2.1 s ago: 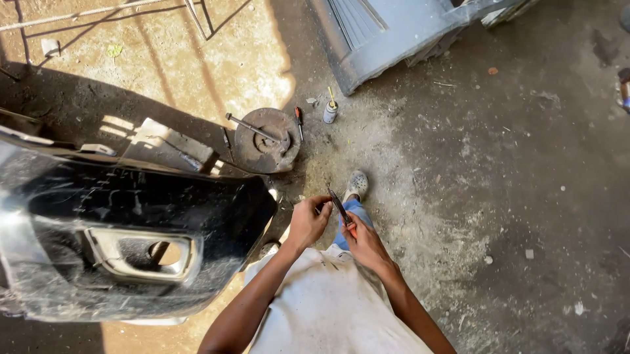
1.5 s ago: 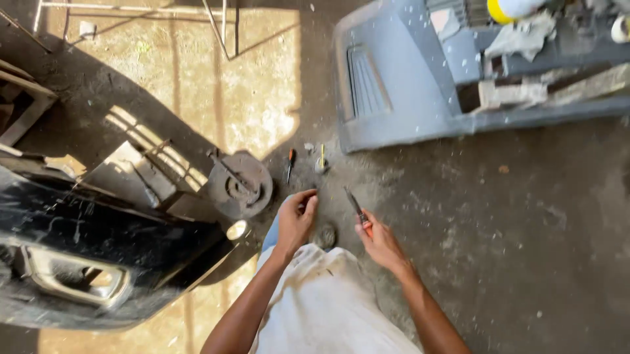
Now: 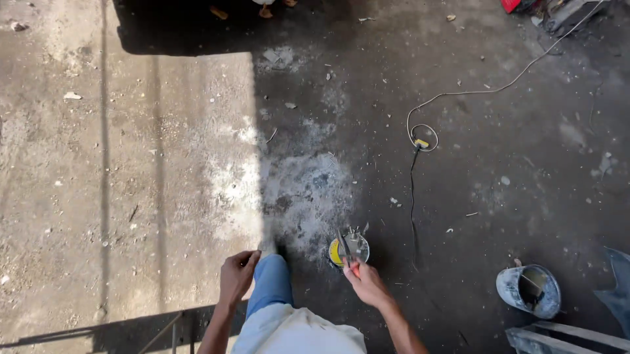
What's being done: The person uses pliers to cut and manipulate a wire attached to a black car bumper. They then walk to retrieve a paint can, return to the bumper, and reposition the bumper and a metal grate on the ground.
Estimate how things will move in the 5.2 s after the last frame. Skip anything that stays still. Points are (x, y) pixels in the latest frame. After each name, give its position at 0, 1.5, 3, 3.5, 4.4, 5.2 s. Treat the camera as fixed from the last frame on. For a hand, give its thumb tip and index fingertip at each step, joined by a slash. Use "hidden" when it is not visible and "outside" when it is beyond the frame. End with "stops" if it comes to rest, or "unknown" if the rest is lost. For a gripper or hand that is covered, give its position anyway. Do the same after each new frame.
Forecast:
orange-handled long-nose pliers: (348, 256) outside outside stops
left hand: (259, 253)/(258, 253) outside outside outside outside outside
right hand: (345, 260)/(347, 254) outside outside outside outside outside

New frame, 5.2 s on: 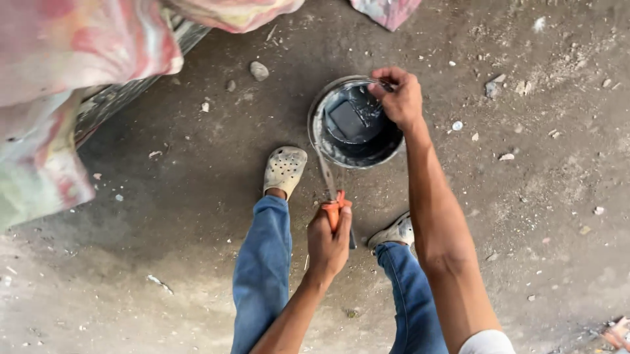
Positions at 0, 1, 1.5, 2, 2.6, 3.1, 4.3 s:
orange-handled long-nose pliers: (333, 199) outside outside outside outside outside hidden
black bucket: (356, 122) hidden hidden outside outside outside outside
left hand: (344, 208)/(343, 199) outside outside outside outside outside unknown

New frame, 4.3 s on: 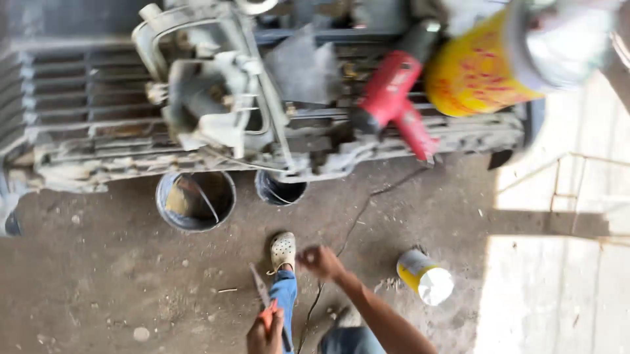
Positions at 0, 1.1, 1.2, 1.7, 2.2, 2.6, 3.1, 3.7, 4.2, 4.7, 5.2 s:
right hand: (299, 258)/(304, 257) outside/(619, 281) outside outside outside outside outside outside outside outside outside

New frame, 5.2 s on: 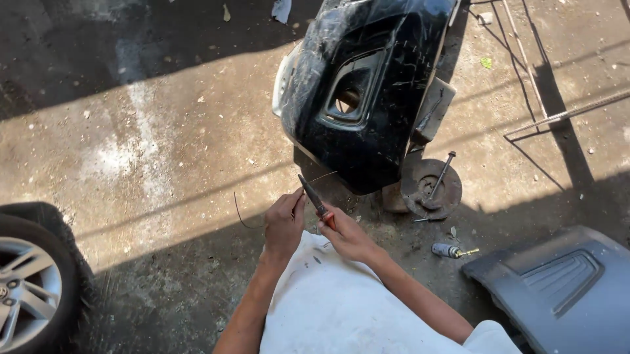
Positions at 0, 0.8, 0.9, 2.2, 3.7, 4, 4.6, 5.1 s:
orange-handled long-nose pliers: (319, 205) (366, 203) (385, 203) (438, 181) stops
left hand: (302, 197)/(301, 188) (357, 186)/(355, 192) (377, 194)/(375, 202) (284, 147)/(281, 157) outside/(290, 2) outside outside/(317, 15) outside
right hand: (320, 224)/(319, 202) (345, 203)/(353, 202) (364, 200)/(373, 200) (423, 151)/(427, 158) (367, 26)/(370, 32) outside (308, 93)/(306, 101) outside

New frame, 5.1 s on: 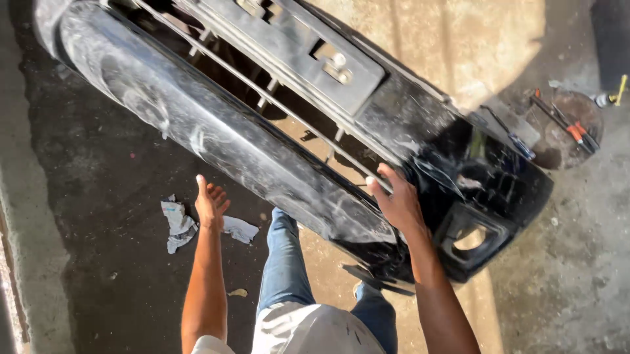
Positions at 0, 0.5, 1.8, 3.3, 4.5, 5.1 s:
black car bumper: (285, 113) (265, 103) (165, 193) (180, 244) (251, 248) (268, 248)
left hand: (200, 179)/(215, 183) (158, 156)/(182, 156) (98, 254)/(116, 237) (133, 310)/(155, 296) (197, 330)/(193, 328) outside
right hand: (373, 182)/(378, 171) (324, 167)/(355, 167) (240, 267)/(271, 263) (249, 308)/(276, 310) (307, 273)/(320, 262) outside

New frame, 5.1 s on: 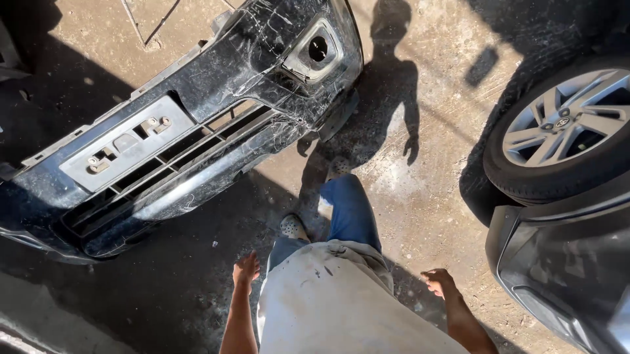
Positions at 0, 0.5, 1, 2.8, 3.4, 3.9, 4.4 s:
left hand: (255, 250)/(258, 259) (360, 141)/(352, 148) (373, 50)/(370, 65) unknown
right hand: (421, 273)/(422, 276) (516, 160)/(512, 161) outside outside outside outside outside

